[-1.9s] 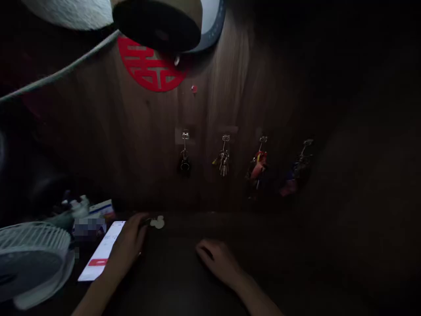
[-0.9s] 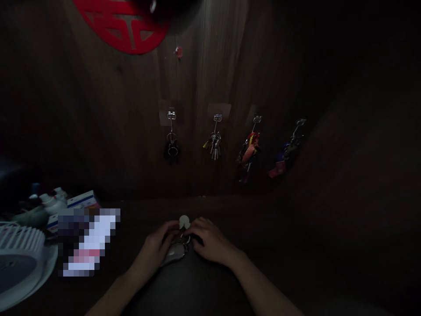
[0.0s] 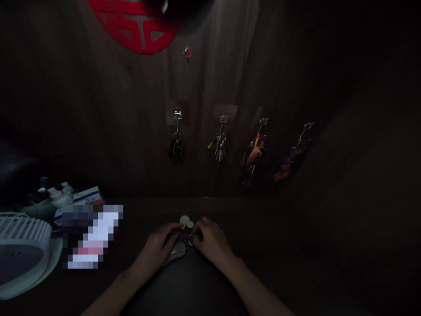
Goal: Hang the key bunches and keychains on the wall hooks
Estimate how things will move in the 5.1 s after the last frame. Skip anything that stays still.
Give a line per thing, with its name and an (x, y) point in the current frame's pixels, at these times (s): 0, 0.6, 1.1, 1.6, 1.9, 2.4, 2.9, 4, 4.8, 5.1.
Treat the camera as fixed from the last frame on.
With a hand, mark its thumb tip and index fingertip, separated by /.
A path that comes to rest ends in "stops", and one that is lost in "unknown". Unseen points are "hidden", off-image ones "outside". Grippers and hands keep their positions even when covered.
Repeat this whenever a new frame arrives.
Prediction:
silver car key fob with Mickey charm: (180, 247) (182, 244) (177, 256) (177, 257) (180, 245) (178, 172) (179, 158) (174, 157) (179, 158) (178, 159)
left hand: (177, 234)/(185, 227) (182, 232)/(189, 225) (181, 225)/(182, 234) (182, 228)/(186, 231) (179, 220)/(181, 227) (177, 143)/(177, 147) (176, 128)/(176, 133) (176, 171)/(163, 163) (179, 171)/(180, 172) (175, 176)/(175, 174)
right hand: (195, 237)/(193, 235) (193, 226)/(194, 225) (194, 221)/(192, 221) (189, 229)/(191, 237) (195, 222)/(194, 229) (196, 221)/(196, 229) (194, 227)/(192, 233) stops

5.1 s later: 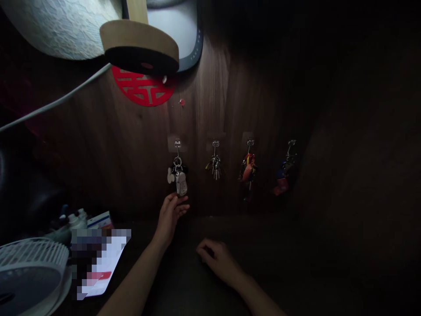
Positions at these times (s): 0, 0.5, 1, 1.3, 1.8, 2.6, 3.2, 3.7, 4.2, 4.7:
silver car key fob with Mickey charm: (180, 181) (180, 181) (180, 181) (180, 181) (180, 181) (180, 181) (180, 184) (179, 185) (164, 237) (147, 255)
left hand: (178, 196)/(178, 194) (181, 238)/(182, 236) (182, 263)/(186, 269) (190, 275)/(184, 297) outside (154, 219)/(154, 199) (182, 169)/(181, 169) (179, 166)/(180, 170) (174, 210)/(173, 212) (193, 199)/(187, 183)
right hand: (199, 249)/(197, 257) (200, 248)/(199, 255) (201, 253)/(200, 260) (199, 261)/(200, 269) (304, 299)/(276, 229) (203, 216)/(199, 202) (183, 184)/(174, 174) (192, 154)/(178, 146) (198, 164)/(183, 154) (226, 172)/(223, 159)

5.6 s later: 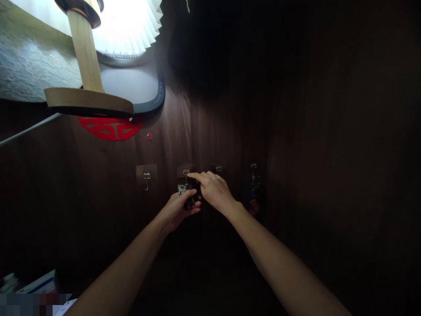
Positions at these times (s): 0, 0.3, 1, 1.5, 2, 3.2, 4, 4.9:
metal key bunch with yellow tag: (187, 196) (184, 188) (164, 241) (150, 282) stops
orange keychain bunch with yellow cord: (220, 194) (220, 194) (220, 194) (222, 196) (220, 201) (191, 308) stops
keychain bunch with pink tags: (253, 202) (253, 202) (253, 202) (253, 202) hidden (260, 201) (260, 201) outside
left hand: (197, 191)/(199, 192) (192, 178)/(196, 181) (167, 275)/(168, 249) (236, 192)/(232, 195) (240, 196)/(236, 197) (266, 191)/(258, 186) (274, 180)/(275, 182) outside/(125, 311)
right hand: (201, 183)/(187, 175) (202, 182)/(186, 175) (235, 202)/(230, 189) (238, 207)/(226, 203) (239, 181)/(224, 171) (267, 186)/(257, 185) (270, 176)/(256, 169) (226, 292)/(211, 282)

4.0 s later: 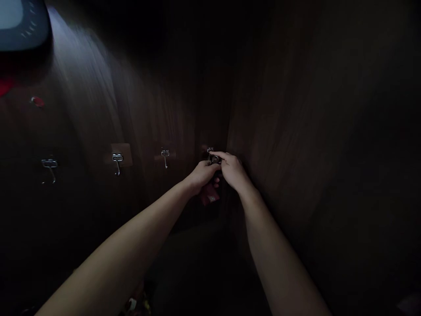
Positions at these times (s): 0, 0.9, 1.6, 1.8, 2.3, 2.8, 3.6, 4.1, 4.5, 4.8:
keychain bunch with pink tags: (210, 189) outside stops
left hand: (223, 166)/(223, 169) outside outside outside unknown
right hand: (223, 161)/(209, 153) (150, 295)/(137, 285) outside/(108, 293) (133, 291)/(132, 277) outside (121, 271)/outside (94, 281)/(95, 286) (110, 288)/(101, 291) (106, 287)/(100, 287) (105, 286)/(101, 284)

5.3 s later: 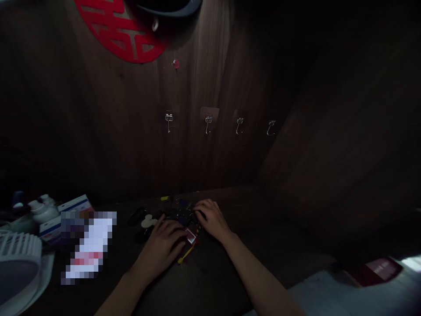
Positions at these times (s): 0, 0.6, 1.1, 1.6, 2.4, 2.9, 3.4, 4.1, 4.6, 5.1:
blue access fob on ring: hidden hidden (182, 205) (181, 184) (170, 147) stops
left hand: (183, 242)/(191, 235) (178, 233)/(178, 239) (170, 226)/(171, 233) (168, 222)/(168, 230) (167, 220)/(167, 230) (168, 220)/(167, 230) (168, 221)/(167, 231) (164, 221)/(167, 222) (167, 225)/(173, 217) (167, 227)/(176, 220)
right hand: (197, 212)/(192, 211) (190, 206)/(186, 202) (179, 202)/(178, 201) (179, 170)/(181, 173) (169, 133)/(172, 137) (170, 155)/(172, 151) (188, 195)/(187, 193) (188, 216)/(183, 216) (184, 220)/(176, 214) (178, 219)/(176, 218)

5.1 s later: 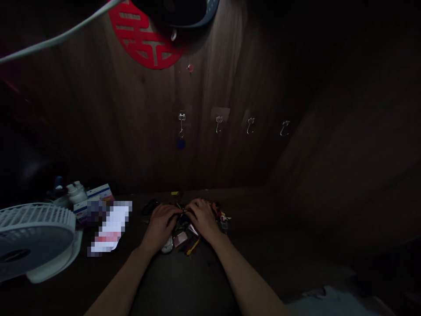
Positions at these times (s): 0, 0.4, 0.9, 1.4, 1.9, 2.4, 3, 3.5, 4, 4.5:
blue access fob with metal clasp: (184, 215) (178, 213) (181, 210) (178, 212) (181, 209) (187, 192) (179, 147) (181, 150) stops
left hand: (176, 217)/(184, 212) (181, 215)/(183, 204) (174, 206)/(180, 200) (181, 214)/(182, 209) (175, 208)/(183, 219) (172, 210)/(178, 218) stops
right hand: (187, 212)/(185, 210) (185, 210)/(181, 208) (189, 202)/(188, 197) (193, 200)/(194, 204) (191, 202)/(193, 198) (191, 178)/(195, 176) (178, 134)/(184, 133) (181, 142)/(187, 144) (189, 165)/(188, 164) (199, 195)/(197, 195)

